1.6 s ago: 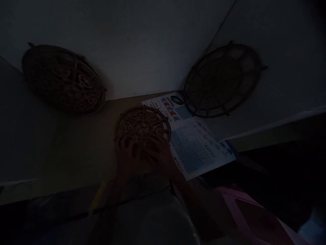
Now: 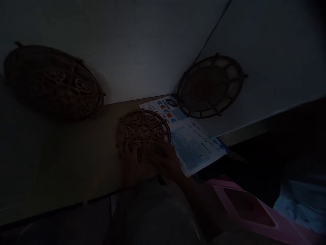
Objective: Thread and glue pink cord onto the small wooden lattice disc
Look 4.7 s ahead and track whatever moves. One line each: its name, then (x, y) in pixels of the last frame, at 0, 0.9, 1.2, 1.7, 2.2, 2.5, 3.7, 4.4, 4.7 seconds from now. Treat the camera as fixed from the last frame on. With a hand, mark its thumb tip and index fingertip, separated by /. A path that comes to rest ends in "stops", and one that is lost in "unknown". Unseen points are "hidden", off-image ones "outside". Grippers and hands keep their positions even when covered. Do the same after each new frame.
pink hot glue gun: hidden hidden hidden hidden hidden hidden hidden (236, 155) (215, 155)
left hand: (143, 151)/(140, 148) (142, 151)/(140, 149) (141, 151)/(140, 149) (143, 151)/(140, 149) (142, 150)/(140, 149) (140, 149)/(138, 145) (138, 151)/(138, 147) (144, 148)/(152, 137) (146, 153)/(153, 142)
right hand: (153, 158)/(148, 154) (154, 158)/(151, 153) (154, 156)/(149, 151) (154, 154)/(149, 151) (167, 153)/(162, 151) (189, 155)/(183, 152) unknown

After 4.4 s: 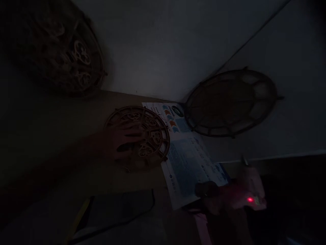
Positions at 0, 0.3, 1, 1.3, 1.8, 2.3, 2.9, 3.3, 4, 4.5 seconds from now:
pink hot glue gun: (247, 192) (219, 184) (167, 168) (168, 167) (167, 167) (166, 167) (166, 168) (169, 172) stops
left hand: (132, 149)/(145, 139) (132, 156)/(145, 145) (134, 157)/(147, 143) stops

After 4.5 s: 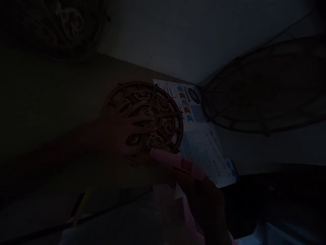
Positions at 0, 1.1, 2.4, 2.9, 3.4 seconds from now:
pink hot glue gun: (179, 166) (181, 162) (213, 172) (199, 169) (190, 163)
right hand: (177, 168)/(174, 178) (178, 165)/(175, 171) (210, 176)/(194, 183) (199, 171)/(189, 177) (188, 167)/(183, 175)

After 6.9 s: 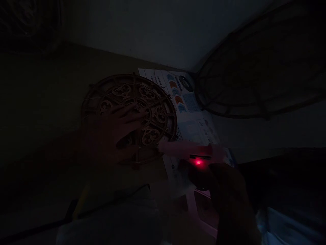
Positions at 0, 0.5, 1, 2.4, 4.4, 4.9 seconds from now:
small wooden lattice disc: (130, 117) (130, 117) (130, 117) (133, 117) hidden (107, 120)
pink hot glue gun: (195, 153) (184, 151) (184, 151) hidden (189, 158) (180, 158)
left hand: (136, 145)/(142, 131) (137, 145)/(146, 130) (135, 145)/(146, 131) (140, 160)/(151, 116) unknown
right hand: (189, 156)/(183, 171) (178, 156)/(183, 170) (179, 155)/(178, 162) unknown

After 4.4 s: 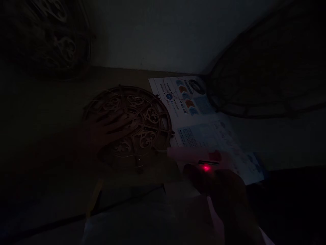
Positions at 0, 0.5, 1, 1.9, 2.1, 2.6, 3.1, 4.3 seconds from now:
pink hot glue gun: (202, 159) (192, 158) (188, 158) (182, 159) (179, 158) (178, 157) (180, 157) (184, 155)
right hand: (196, 163)/(197, 185) (187, 161)/(195, 186) unknown

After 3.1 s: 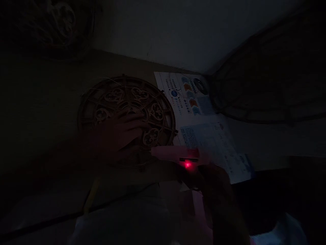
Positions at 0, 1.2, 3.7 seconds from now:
left hand: (137, 143)/(141, 140) (140, 145)/(146, 141) (143, 147)/(135, 143)
right hand: (182, 161)/(182, 178) (185, 160)/(190, 179) (182, 153)/(178, 155)

